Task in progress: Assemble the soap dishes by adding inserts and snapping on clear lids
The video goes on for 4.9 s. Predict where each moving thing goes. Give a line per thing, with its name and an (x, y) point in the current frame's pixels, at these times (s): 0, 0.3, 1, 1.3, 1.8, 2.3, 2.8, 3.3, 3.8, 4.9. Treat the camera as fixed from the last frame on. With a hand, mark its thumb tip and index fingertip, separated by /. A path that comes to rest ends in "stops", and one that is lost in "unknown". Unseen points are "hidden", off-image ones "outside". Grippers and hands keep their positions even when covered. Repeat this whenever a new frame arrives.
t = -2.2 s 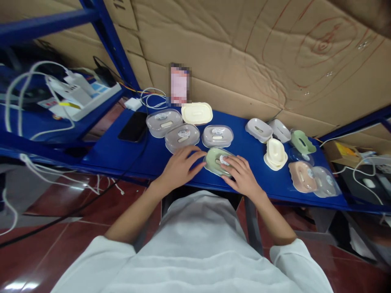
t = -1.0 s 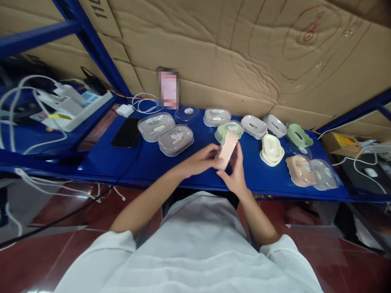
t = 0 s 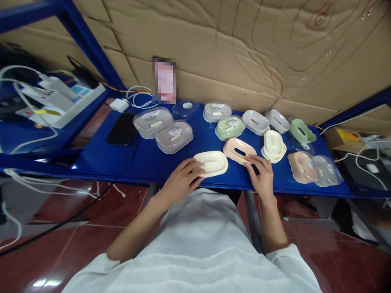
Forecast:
gray soap dish with clear lid: (174, 137) (174, 137) (174, 137) (174, 137) (174, 137) (174, 137) (174, 137) (174, 137) (167, 146) (194, 108)
peach slotted insert: (239, 151) (212, 165) (209, 166) (209, 166) (209, 165) (205, 163) (205, 163) (206, 163) (213, 161) (198, 131)
clear lid with sticker: (186, 108) (186, 108) (185, 110) (187, 117) (196, 129) (205, 161) (205, 161) (207, 161) (214, 158) (198, 129)
left hand: (202, 177)/(207, 173) (204, 179)/(211, 171) (200, 178)/(206, 175) (200, 178)/(207, 175) (199, 177)/(206, 171) (201, 174)/(203, 163) (199, 175)/(199, 163) (199, 176)/(199, 162) (174, 160)/(171, 154) (201, 171)/(206, 164)
right hand: (247, 164)/(246, 158) (224, 177)/(218, 170) (196, 120)/(187, 110) (193, 128)/(190, 116) (198, 136)/(197, 125) (211, 176)/(203, 163) (210, 175)/(201, 165) (212, 176)/(199, 170) (222, 174)/(216, 164) (250, 137)/(253, 124)

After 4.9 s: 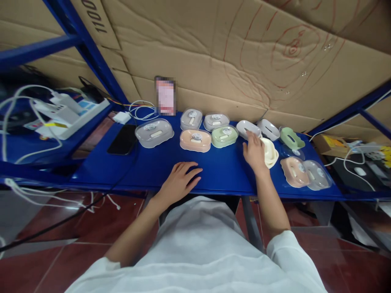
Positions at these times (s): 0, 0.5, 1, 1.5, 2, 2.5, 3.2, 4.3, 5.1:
lavender-gray slotted insert: (249, 129) (226, 155) (200, 159) (207, 164) (205, 170) (206, 168) (205, 167) (204, 169) (203, 170)
cream soap dish base: (268, 150) (268, 150) (253, 149) (206, 184) hidden hidden hidden hidden hidden
clear lid with sticker: hidden hidden hidden hidden hidden hidden (268, 134) (205, 167) (203, 168)
left hand: (198, 178)/(202, 171) (199, 183)/(205, 168) (195, 177)/(201, 167) (196, 183)/(206, 174) (202, 187)/(204, 179) (201, 184)/(205, 177) (198, 182)/(205, 175) (198, 180)/(201, 167) (196, 180)/(196, 167)
right hand: (244, 144)/(245, 133) (234, 169)/(230, 162) (253, 160)/(251, 157) (223, 181)/(224, 169) (218, 182)/(213, 173) (246, 145)/(242, 141) (265, 137)/(265, 137) (213, 181)/(213, 160) (211, 185)/(200, 174)

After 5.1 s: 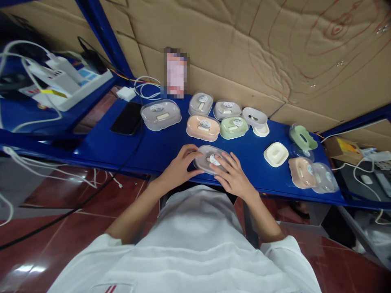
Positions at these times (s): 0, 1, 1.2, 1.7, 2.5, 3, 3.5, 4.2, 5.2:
lavender-gray slotted insert: (211, 161) (211, 161) (211, 161) (231, 123) (241, 108) stops
lavender-gray slotted insert: (255, 116) (255, 116) (255, 116) (255, 116) (255, 116) (264, 131) (215, 158) stops
clear lid with sticker: (212, 159) (212, 158) (212, 158) (232, 121) (242, 105) stops
cream soap dish base: (276, 154) (276, 154) (276, 154) (276, 154) (211, 165) (210, 161) hidden hidden hidden
left hand: (202, 170)/(203, 156) (203, 169)/(205, 156) (203, 169)/(205, 156) (202, 167)/(203, 149) (205, 175)/(214, 166) (201, 171)/(209, 161) (203, 172)/(212, 160) (204, 171)/(207, 159) (204, 169)/(206, 160)
right hand: (217, 177)/(208, 164) (216, 175)/(213, 161) (217, 176)/(217, 159) (233, 141)/(236, 123) (244, 169)/(231, 163) (266, 139)/(268, 137) (223, 173)/(215, 164) (219, 173)/(212, 165) (274, 139)/(278, 134)

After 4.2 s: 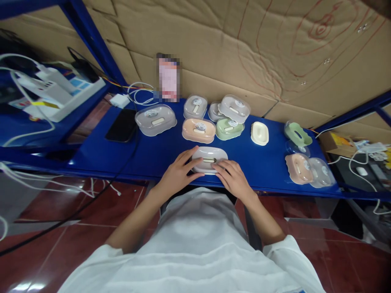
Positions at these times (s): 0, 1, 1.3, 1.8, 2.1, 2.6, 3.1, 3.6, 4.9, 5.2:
lavender-gray slotted insert: (210, 160) (210, 160) (209, 160) (212, 165) (211, 165) (211, 158) (199, 108) stops
cream soap dish base: (260, 133) (260, 133) (260, 133) (260, 133) (260, 133) (260, 133) (260, 133) (252, 140) (209, 163) (210, 163)
clear lid with sticker: (298, 148) (298, 148) (279, 138) (244, 152) (211, 163) (211, 156) (199, 105) (202, 105) stops
green slotted insert: (298, 134) (298, 134) (298, 134) (298, 134) (298, 134) (298, 134) (298, 134) (298, 134) (247, 142) (245, 156)
left hand: (202, 174)/(204, 161) (202, 171)/(203, 162) (202, 172)/(204, 162) (203, 177)/(207, 161) (202, 176)/(204, 155) (200, 170)/(198, 148) (195, 165)/(196, 149) (199, 170)/(204, 160) (201, 174)/(203, 172) (201, 174)/(203, 172)
right hand: (217, 175)/(210, 167) (269, 137)/(273, 132) (265, 141)/(274, 134) (248, 166)/(248, 151) (219, 177)/(207, 167) (219, 171)/(215, 157) (202, 119)/(208, 103) (248, 153)/(255, 150) (237, 151)/(237, 144) (255, 151)/(250, 146)

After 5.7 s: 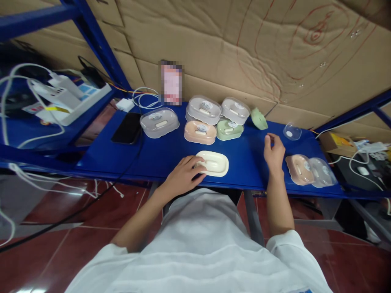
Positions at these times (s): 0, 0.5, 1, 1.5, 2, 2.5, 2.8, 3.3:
green slotted insert: (259, 119) (257, 130) (250, 149) (212, 160) (212, 161) (211, 160) (212, 162) (210, 165)
clear lid with sticker: (292, 132) (292, 132) (292, 132) (292, 132) (290, 131) (253, 151) (242, 151) (211, 163)
left hand: (204, 175)/(205, 173) (203, 174)/(205, 173) (203, 174)/(205, 173) (205, 175)/(212, 161) (206, 174)/(211, 166) (206, 174)/(210, 165) (204, 175)/(209, 166) (205, 179)/(207, 166)
right hand: (268, 137)/(267, 134) (251, 134)/(257, 128) (252, 156)/(255, 143) (212, 177)/(206, 168) (272, 130)/(279, 130) (274, 148)/(277, 143) (242, 161)/(244, 149) (215, 177)/(207, 166)

